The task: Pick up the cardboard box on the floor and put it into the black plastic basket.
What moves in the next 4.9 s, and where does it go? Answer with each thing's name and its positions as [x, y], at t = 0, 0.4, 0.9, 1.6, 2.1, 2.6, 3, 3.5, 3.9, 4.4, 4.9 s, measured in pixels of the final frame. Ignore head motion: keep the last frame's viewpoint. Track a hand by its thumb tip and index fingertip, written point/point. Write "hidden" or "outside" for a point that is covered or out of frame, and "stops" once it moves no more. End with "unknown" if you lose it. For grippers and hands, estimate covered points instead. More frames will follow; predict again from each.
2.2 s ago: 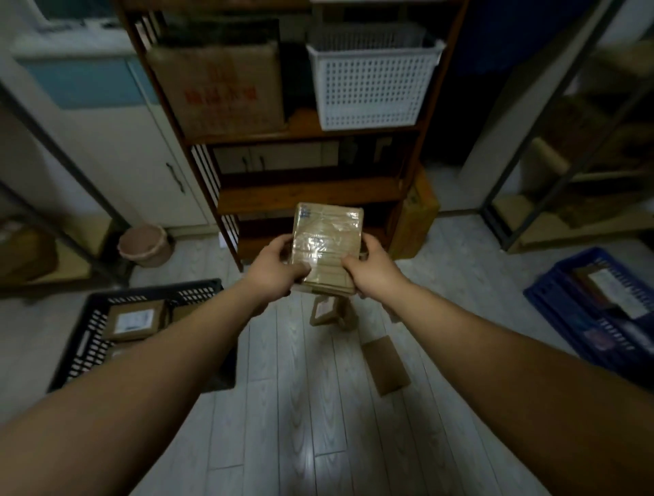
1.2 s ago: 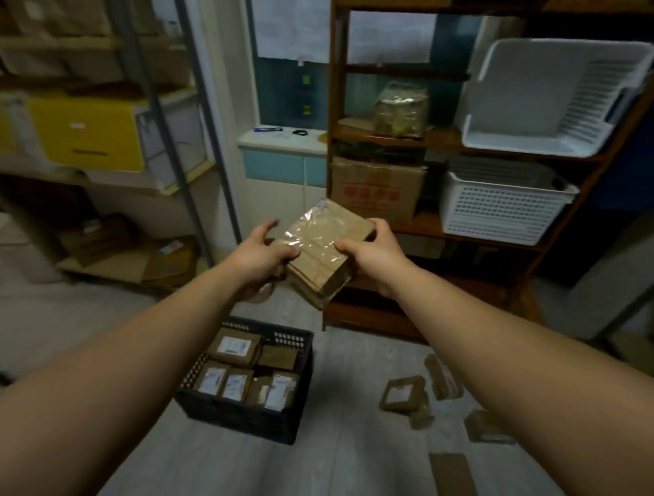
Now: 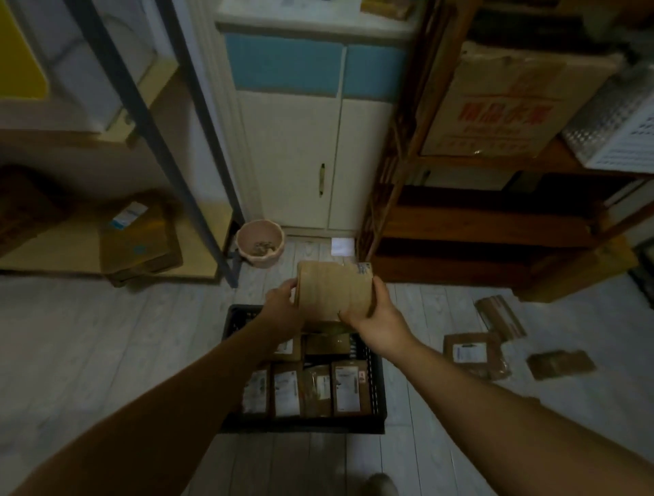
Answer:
small cardboard box wrapped in clear tape: [334, 292] [323, 334] [325, 334] [328, 339] stops
left hand: [320, 310]/[305, 283] [319, 348]/[313, 326] [317, 349]/[314, 327] [320, 351]/[315, 327] [378, 303]/[362, 262] outside outside outside outside [620, 438]/[585, 407] [556, 463]/[558, 469]
right hand: [336, 312]/[366, 269] [328, 348]/[343, 319] [326, 348]/[336, 324] [335, 349]/[347, 324] [440, 298]/[458, 274] outside outside outside outside outside [565, 465]/[565, 452]

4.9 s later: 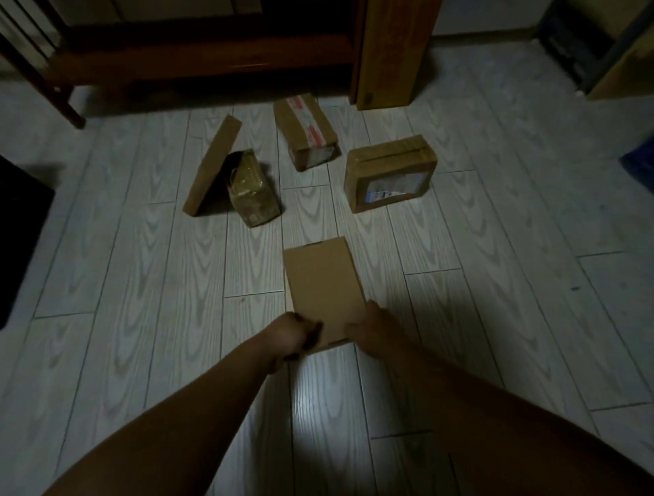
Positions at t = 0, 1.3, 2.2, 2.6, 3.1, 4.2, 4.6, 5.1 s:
flat plain cardboard box: [325, 291] hidden hidden hidden hidden outside outside outside

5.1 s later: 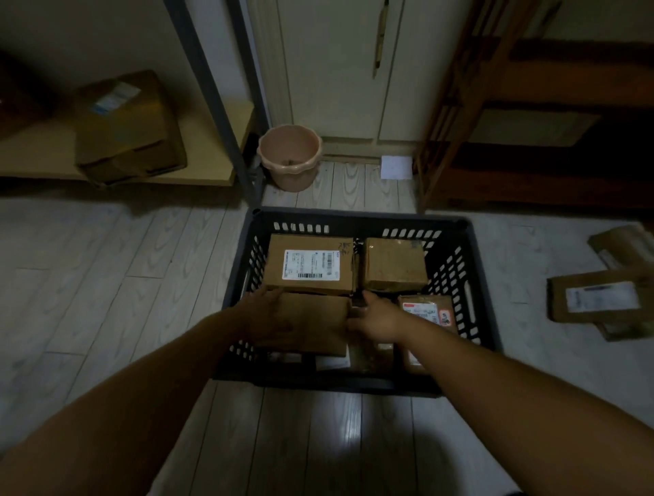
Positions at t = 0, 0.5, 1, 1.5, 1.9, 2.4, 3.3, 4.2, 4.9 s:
flat cardboard box with white label: [601, 297] [601, 297] [601, 297] [601, 297] [601, 297] [601, 297] [618, 290] hidden hidden

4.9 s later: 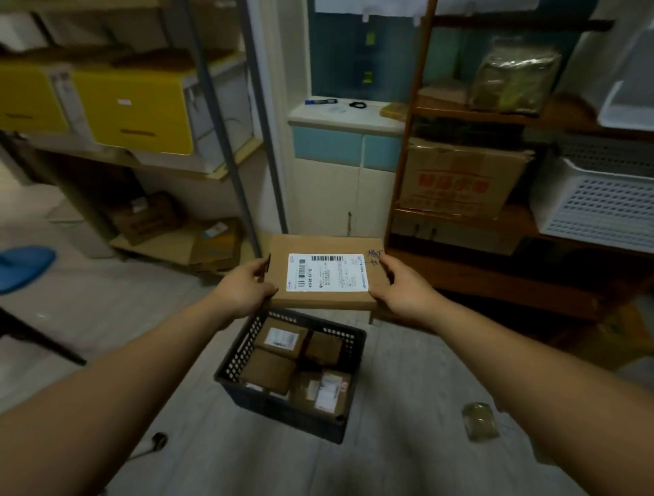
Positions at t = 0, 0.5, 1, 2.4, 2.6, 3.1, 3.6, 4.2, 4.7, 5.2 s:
flat cardboard box with white label: [326, 272] [271, 250] [258, 267] [269, 370] stops
left hand: [275, 286]/[266, 254] [228, 260]/[224, 232] [234, 274]/[236, 254] [257, 377]/[263, 353] [254, 357]/[258, 339] [232, 275]/[239, 258] [323, 264]/[348, 218] outside outside outside
right hand: [366, 285]/[379, 248] [292, 265]/[305, 237] [263, 283]/[282, 261] [272, 383]/[284, 367] [271, 364]/[284, 356] [289, 288]/[313, 283] [433, 339]/[501, 311] outside outside outside

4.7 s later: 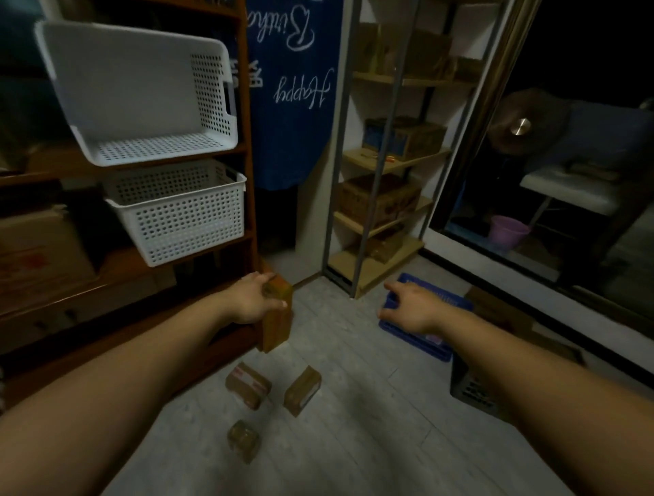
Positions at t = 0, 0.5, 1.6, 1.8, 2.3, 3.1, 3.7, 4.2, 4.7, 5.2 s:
cardboard box with blue-cornered white label: [301, 391] [301, 391] [301, 389] [297, 397] [280, 397] [243, 319] [57, 417] outside outside outside
left hand: [288, 301]/[274, 269] [277, 313]/[253, 303] [297, 392]/[283, 393] [289, 395]/[278, 396] [272, 398]/[258, 402] [226, 332]/[193, 337] outside outside unknown
right hand: [375, 310]/[384, 280] [334, 308]/[332, 292] [306, 387]/[312, 370] [306, 393]/[307, 382] [288, 380]/[290, 375] [269, 305]/[259, 278] [125, 386]/[104, 324] outside outside outside

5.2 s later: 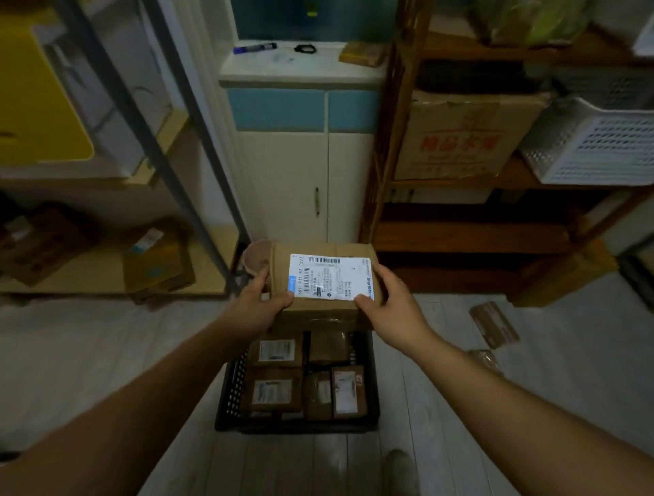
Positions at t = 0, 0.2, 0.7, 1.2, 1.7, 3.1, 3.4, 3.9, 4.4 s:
cardboard box with blue-cornered white label: [325, 282] [300, 305] [315, 369] [311, 376] [321, 390] [311, 394] stops
left hand: [293, 293]/[272, 261] [277, 316]/[260, 286] [296, 378]/[286, 354] [300, 358]/[296, 340] [311, 386]/[313, 378] [304, 393]/[304, 368] [306, 402]/[306, 370] [296, 373]/[291, 351] [332, 351]/[323, 306]
right hand: [356, 294]/[370, 255] [325, 319]/[328, 285] [327, 381]/[330, 360] [322, 371]/[323, 364] [326, 387]/[338, 368] [321, 396]/[331, 374] [321, 403]/[323, 378] [336, 381]/[344, 367] [403, 364]/[427, 338]

